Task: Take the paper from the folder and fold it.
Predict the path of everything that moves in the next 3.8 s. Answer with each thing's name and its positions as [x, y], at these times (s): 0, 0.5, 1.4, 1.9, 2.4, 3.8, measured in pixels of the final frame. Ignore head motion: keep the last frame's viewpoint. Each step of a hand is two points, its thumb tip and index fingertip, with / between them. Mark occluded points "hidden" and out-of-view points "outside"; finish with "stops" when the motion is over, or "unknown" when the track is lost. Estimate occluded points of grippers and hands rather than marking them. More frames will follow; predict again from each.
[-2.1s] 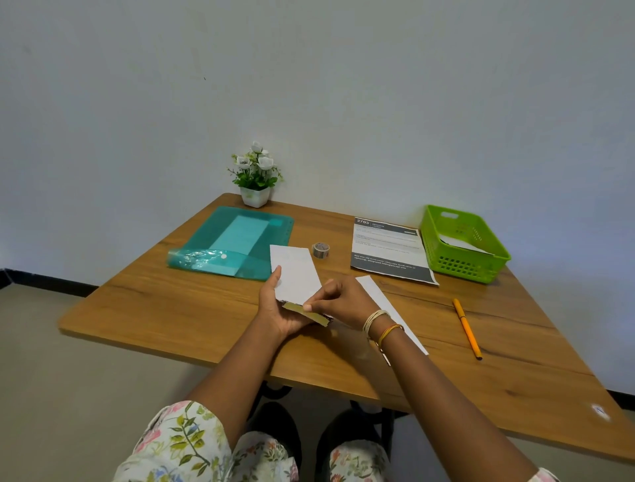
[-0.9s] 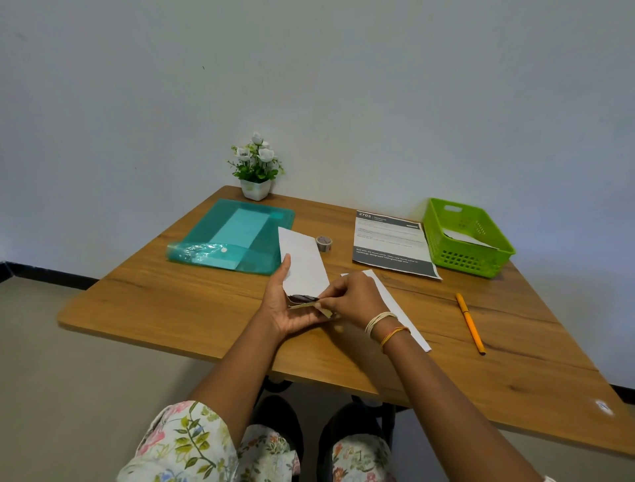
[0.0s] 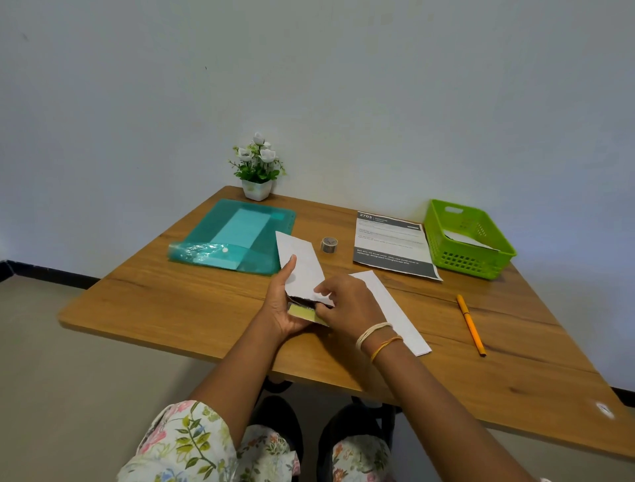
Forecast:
white envelope: [302, 271] [300, 267] [292, 261] [285, 259] [283, 257] [289, 258]
folded white paper: [391, 312] [391, 312] [380, 313] [376, 301] [361, 319] [337, 302]
left hand: [307, 256]/[323, 269] [309, 260]/[322, 266] [292, 238]/[305, 252] [274, 238]/[297, 249] [274, 237]/[299, 250] [282, 235]/[310, 252]
right hand: [315, 299]/[316, 286] [311, 291]/[313, 267] [360, 295]/[387, 290] [361, 290]/[368, 291] [347, 324]/[340, 329] [344, 322]/[344, 329]

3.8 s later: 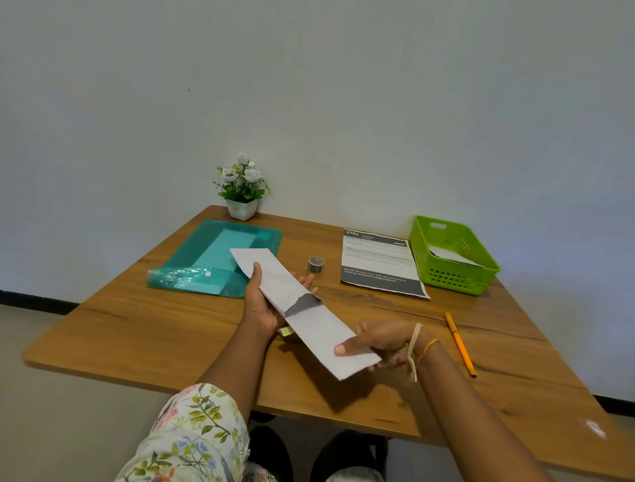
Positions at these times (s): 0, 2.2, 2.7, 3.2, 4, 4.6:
white envelope: [275, 281] [321, 302] [325, 300] [325, 300] [312, 276] [301, 229]
left hand: [267, 258]/[297, 274] [310, 299]/[283, 278] [348, 319]/[348, 309] [352, 327]/[348, 312] [340, 307]/[344, 292] [267, 230]/[265, 218]
right hand: [332, 350]/[333, 355] [373, 324]/[371, 319] [386, 314]/[385, 311] [372, 324]/[380, 321] [346, 291]/[348, 300] [316, 277]/[311, 287]

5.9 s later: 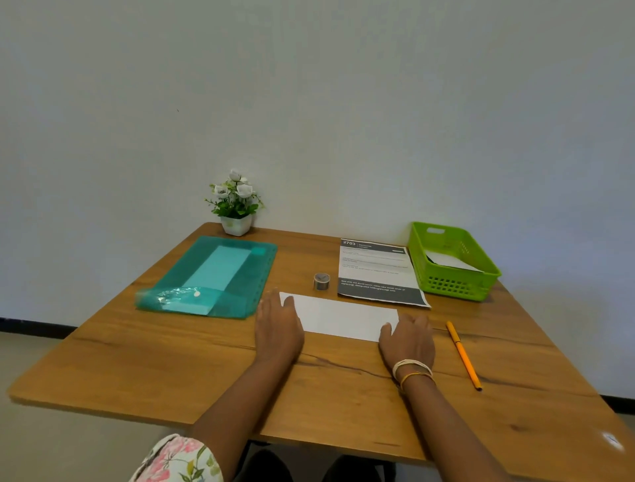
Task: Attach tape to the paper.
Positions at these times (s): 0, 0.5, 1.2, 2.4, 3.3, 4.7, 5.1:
small tape roll: [321, 281] [325, 275] [361, 304] [374, 313] [372, 313] hidden [326, 291]
left hand: [292, 309]/[288, 296] [327, 289]/[326, 274] [357, 317]/[357, 310] [368, 320]/[369, 315] [367, 317]/[366, 318] [346, 298]/[344, 280] [374, 315]/[380, 305]
right hand: [390, 320]/[402, 319] [387, 318]/[399, 315] [380, 310]/[388, 302] [378, 314]/[377, 300] [395, 309]/[394, 309] stops

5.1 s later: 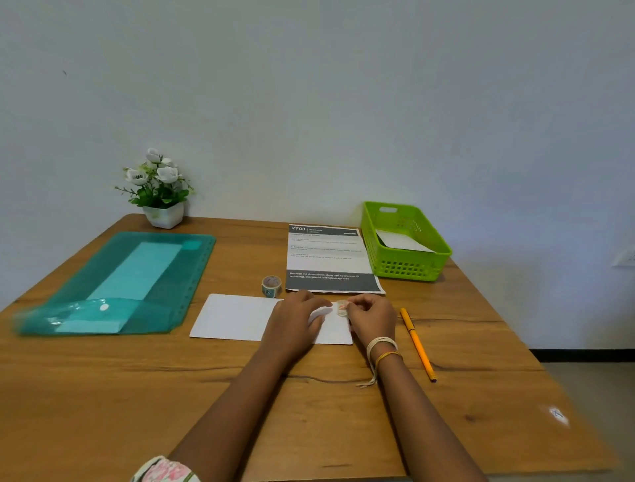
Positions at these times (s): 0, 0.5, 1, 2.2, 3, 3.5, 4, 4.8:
white envelope: [270, 319] [270, 319] [270, 319] [258, 339] [300, 386] [341, 394] [341, 341] [395, 246]
small piece of patterned tape: [341, 308] [338, 310] [340, 309] [330, 308] [315, 308] [313, 308] [292, 279] [373, 202]
left hand: [324, 310]/[330, 298] [322, 309]/[329, 302] [322, 310]/[335, 300] [319, 319]/[321, 294] [326, 346]/[292, 313] [328, 331]/[303, 317] [308, 290]/[289, 284] [387, 284]/[386, 282]
right hand: [346, 305]/[344, 301] [348, 304]/[342, 303] [344, 306]/[340, 307] [336, 322]/[335, 308] [337, 315]/[328, 304] [334, 323]/[341, 314] [354, 326]/[355, 319] [406, 269]/[405, 272]

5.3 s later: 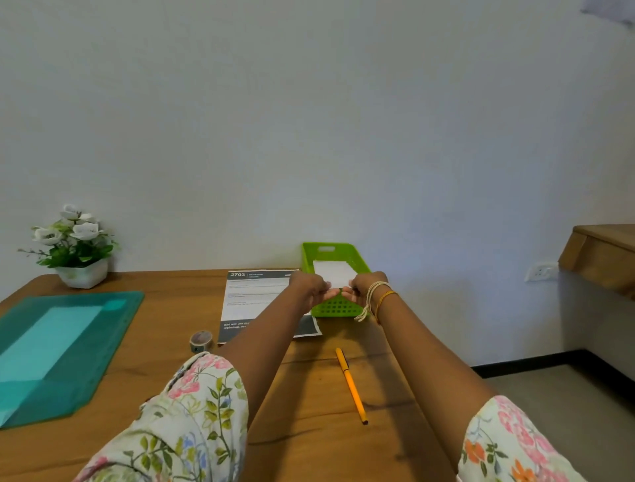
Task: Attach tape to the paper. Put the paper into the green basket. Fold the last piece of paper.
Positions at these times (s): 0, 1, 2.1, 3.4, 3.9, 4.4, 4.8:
small tape roll: [201, 342] [201, 342] [199, 341] hidden [171, 344] stops
printed sheet with dark bands: [260, 303] [260, 303] [260, 306] [209, 368] [233, 424] [265, 384] [236, 394]
left hand: [330, 289]/[316, 281] [295, 321]/[302, 314] [209, 344]/[190, 327] [108, 344]/[149, 349] [149, 364]/[146, 364] [137, 359]/[152, 366] [147, 368]/[158, 372]
right hand: [356, 289]/[360, 279] [328, 320]/[316, 305] [225, 344]/[229, 335] [301, 393]/[293, 400] [280, 388]/[286, 399] [228, 430]/[250, 365] [171, 420]/[172, 397]

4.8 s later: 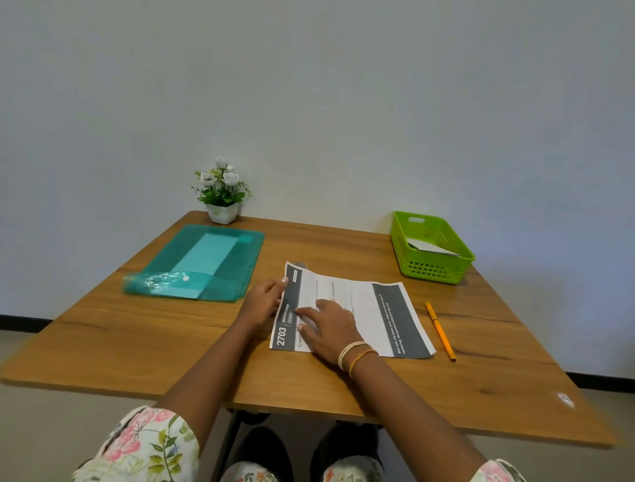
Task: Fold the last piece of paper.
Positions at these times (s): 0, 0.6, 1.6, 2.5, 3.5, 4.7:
printed sheet with dark bands: [349, 313] [365, 316] [362, 316] [354, 317] [362, 303] [354, 321]
left hand: [286, 281]/[289, 287] [316, 302]/[319, 297] [311, 289]/[310, 283] [338, 313]/[341, 302] [333, 307]/[329, 278] [336, 316]/[333, 294]
right hand: [302, 320]/[299, 307] [342, 281]/[328, 292] [336, 303]/[337, 326] [366, 320]/[366, 319] [362, 318]/[361, 319] [342, 316]/[346, 296]

